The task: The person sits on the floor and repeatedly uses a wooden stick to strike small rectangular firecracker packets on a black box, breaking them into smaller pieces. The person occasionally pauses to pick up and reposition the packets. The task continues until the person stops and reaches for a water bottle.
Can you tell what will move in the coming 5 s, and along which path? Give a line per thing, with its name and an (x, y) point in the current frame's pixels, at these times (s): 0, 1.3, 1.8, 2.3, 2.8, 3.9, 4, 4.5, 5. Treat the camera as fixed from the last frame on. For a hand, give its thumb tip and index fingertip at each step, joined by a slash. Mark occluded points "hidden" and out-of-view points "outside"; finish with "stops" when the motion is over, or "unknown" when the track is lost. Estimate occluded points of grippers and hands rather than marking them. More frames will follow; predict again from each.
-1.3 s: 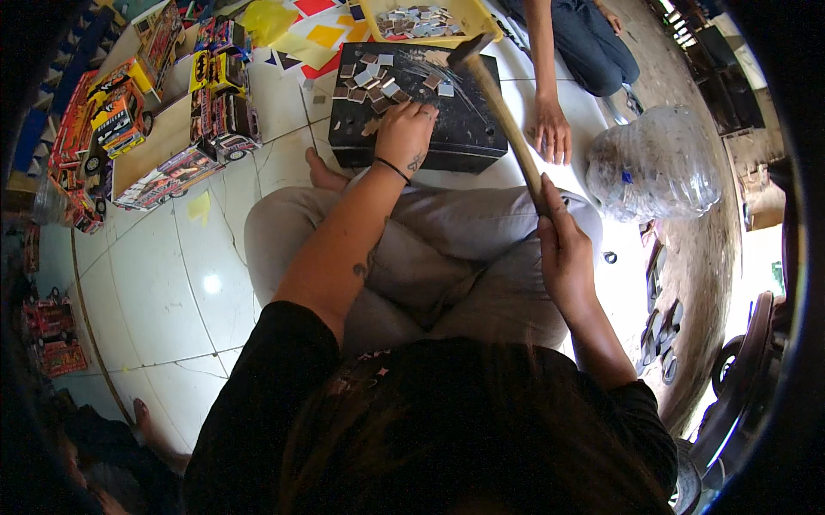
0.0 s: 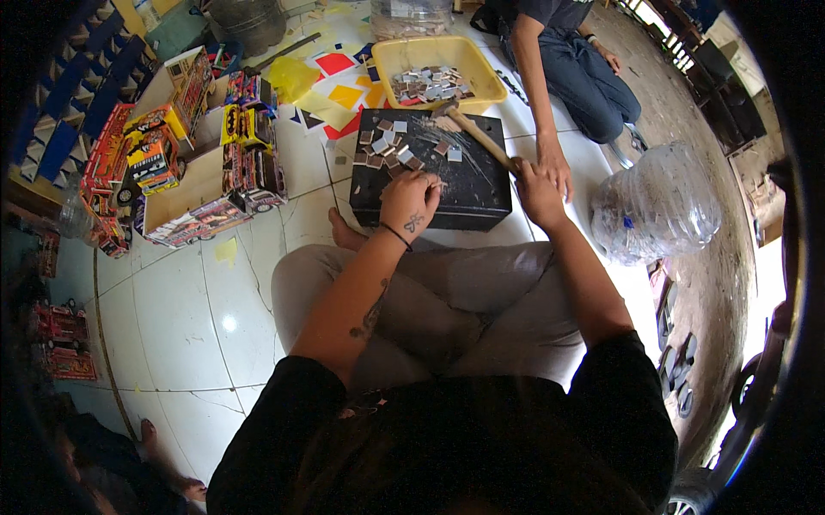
left hand: (438, 188)/(435, 183) (306, 330)/(282, 308) (289, 340)/(293, 331) (292, 344)/(301, 336) (297, 347)/(308, 336) (291, 411)/(269, 393) (291, 411)/(269, 393) (287, 411)/(269, 391) (282, 411)/(263, 393)
right hand: (519, 178)/(517, 158) (528, 159)/(537, 130) (518, 164)/(527, 136) (515, 167)/(523, 139) (520, 169)/(526, 149) (519, 347)/(511, 309) (508, 327)/(501, 289) (445, 207)/(425, 175) (321, 218)/(306, 207)

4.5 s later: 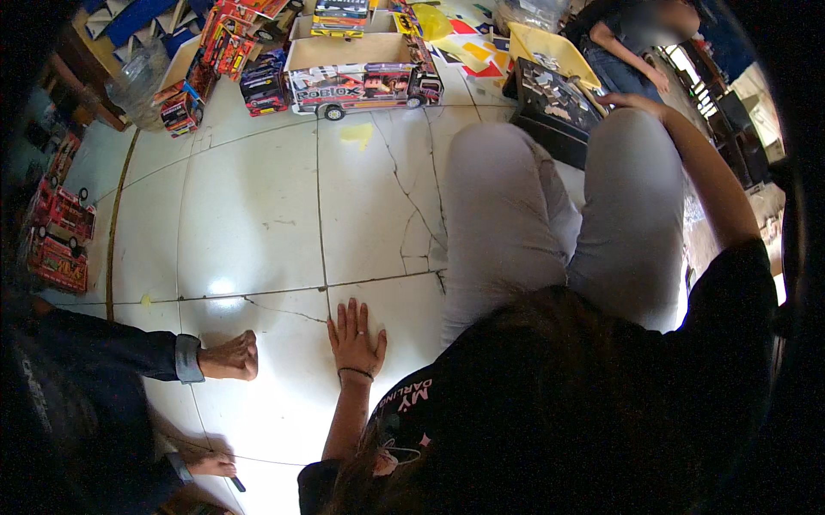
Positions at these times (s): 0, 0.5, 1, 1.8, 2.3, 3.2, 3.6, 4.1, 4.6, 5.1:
clear plastic water bottle with blue label: outside outside outside outside outside outside outside outside (650, 78) (697, 124)
left hand: (381, 331)/(361, 305) (371, 332)/(354, 306) (372, 342)/(347, 321) (296, 240)/(270, 237) (275, 234)/(256, 247) (289, 257)/(270, 262) (260, 221)/(237, 238) (287, 144)/(260, 167) (649, 78)/(642, 46) (696, 135)/(668, 66)
right hand: (610, 117)/(592, 100) (506, 109)/(483, 102) outside outside outside outside outside outside outside (727, 55)/(719, 61)

